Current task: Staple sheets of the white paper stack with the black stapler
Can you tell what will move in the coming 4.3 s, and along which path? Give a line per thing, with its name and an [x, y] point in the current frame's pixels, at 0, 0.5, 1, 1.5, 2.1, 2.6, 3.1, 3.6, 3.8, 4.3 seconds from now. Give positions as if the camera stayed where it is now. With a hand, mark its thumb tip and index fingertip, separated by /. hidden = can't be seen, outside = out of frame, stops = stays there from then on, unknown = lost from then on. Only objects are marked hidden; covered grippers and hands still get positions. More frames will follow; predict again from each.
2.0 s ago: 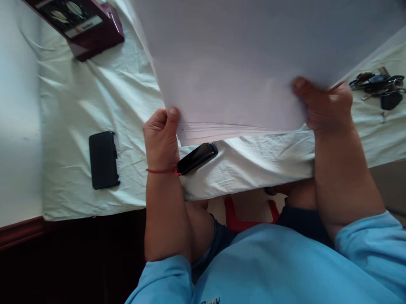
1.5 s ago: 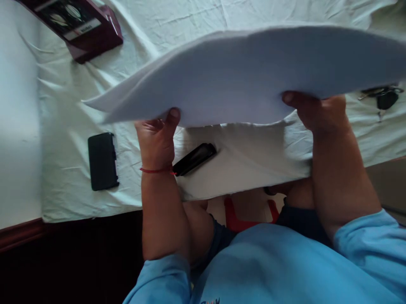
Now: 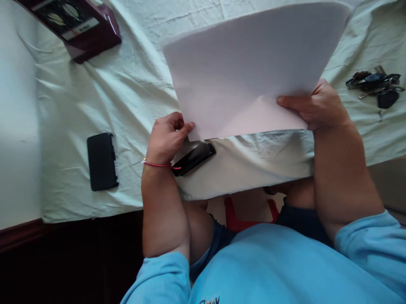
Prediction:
white paper stack: [249, 78] [254, 86] [259, 93] [260, 94] [255, 96] [251, 70] [246, 76] [246, 72] [247, 68] [248, 66]
left hand: [195, 124]/[183, 131] [195, 129]/[191, 123] [190, 126]/[188, 127] [194, 135]/[201, 135] [199, 138]/[203, 143] [177, 119]/[175, 125] [193, 131]/[181, 142] [195, 129]/[185, 138] [193, 127]/[186, 136] [188, 120]/[178, 146]
right hand: [272, 105]/[282, 93] [279, 108]/[285, 96] [284, 111]/[289, 97] [282, 112]/[288, 100] [278, 109]/[285, 100] [278, 98]/[289, 85] [278, 94]/[284, 91] [278, 90]/[282, 85] [281, 86]/[284, 80] [286, 85]/[287, 77]

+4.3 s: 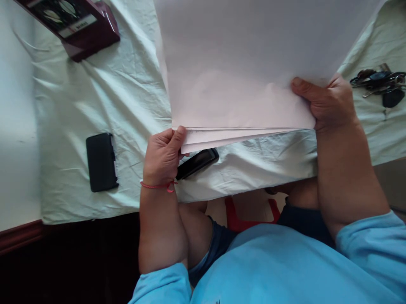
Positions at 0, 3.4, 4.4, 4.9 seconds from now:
white paper stack: [251, 64] [247, 73] [243, 101] [229, 90]
right hand: [289, 83]/[290, 76] [277, 100]/[286, 93] [281, 106]/[289, 93] [276, 109]/[289, 98]

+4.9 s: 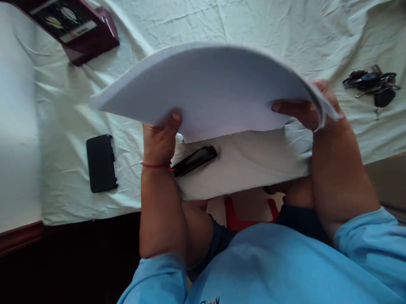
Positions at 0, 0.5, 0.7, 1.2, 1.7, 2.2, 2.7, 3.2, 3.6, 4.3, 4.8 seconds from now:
white paper stack: [225, 91] [224, 104] [230, 121] [230, 69] [234, 85] [247, 79] [252, 62] [253, 59] [254, 60] [250, 61] [249, 75]
left hand: [177, 112]/[173, 107] [157, 119]/[148, 103] [172, 119]/[169, 118] [189, 120]/[177, 111] [184, 116]/[178, 112] [196, 115]/[182, 129] [186, 113]/[185, 113] [187, 118]/[180, 116] [184, 117]/[172, 105] [182, 119]/[155, 90] [185, 119]/[175, 121]
right hand: [271, 110]/[284, 99] [274, 103]/[277, 95] [274, 108]/[270, 102] [276, 93]/[281, 76] [272, 108]/[283, 89] [273, 101]/[283, 90] [281, 91]/[288, 80] [281, 91]/[288, 76] [279, 92]/[288, 78] [277, 94]/[285, 80] [281, 89]/[284, 81]

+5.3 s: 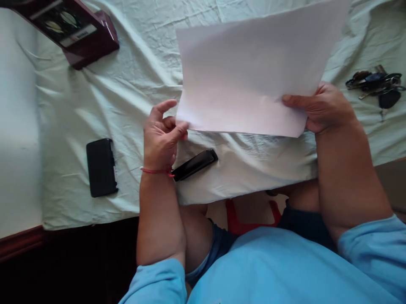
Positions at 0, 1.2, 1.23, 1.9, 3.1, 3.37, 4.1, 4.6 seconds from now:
white paper stack: [251, 76] [265, 97] [264, 98] [264, 100] [257, 105] [254, 76] [249, 92] [252, 84]
left hand: [192, 122]/[177, 106] [187, 134]/[186, 133] [185, 135]/[186, 134] [192, 143]/[199, 143] unknown
right hand: [278, 104]/[281, 84] [288, 112]/[289, 99] [288, 112]/[290, 99] [288, 114]/[289, 100] [284, 110]/[285, 105] [281, 96]/[289, 85] [281, 98]/[291, 91] [286, 90]/[296, 84]

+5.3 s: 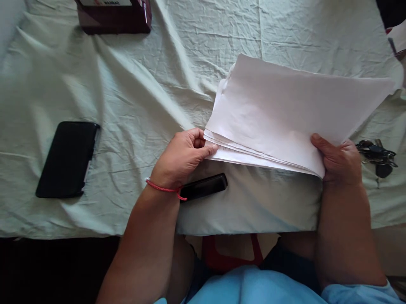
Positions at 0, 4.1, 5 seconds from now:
white paper stack: [285, 118] [304, 126] [279, 140]
left hand: [221, 146]/[214, 148] [224, 151]/[212, 160] [212, 150]/[209, 148]
right hand: [308, 135]/[316, 134] [299, 145]/[314, 138] [300, 154]/[306, 146]

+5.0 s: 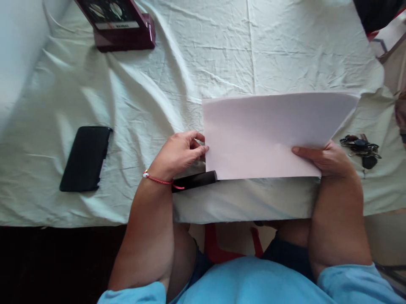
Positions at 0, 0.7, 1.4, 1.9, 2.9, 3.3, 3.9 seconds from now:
white paper stack: [270, 137] [268, 140] [275, 127] [279, 120] [281, 106] [285, 100] [282, 98]
left hand: [209, 148]/[207, 147] [204, 152]/[212, 147] [206, 137]/[207, 137] [221, 140]/[213, 147] [225, 138]/[211, 144] [225, 142]/[208, 148] [213, 121]/[203, 135]
right hand: [290, 149]/[297, 143] [288, 151]/[293, 145] [293, 145]/[299, 136] [296, 141]/[305, 133] [304, 132]/[313, 127] stops

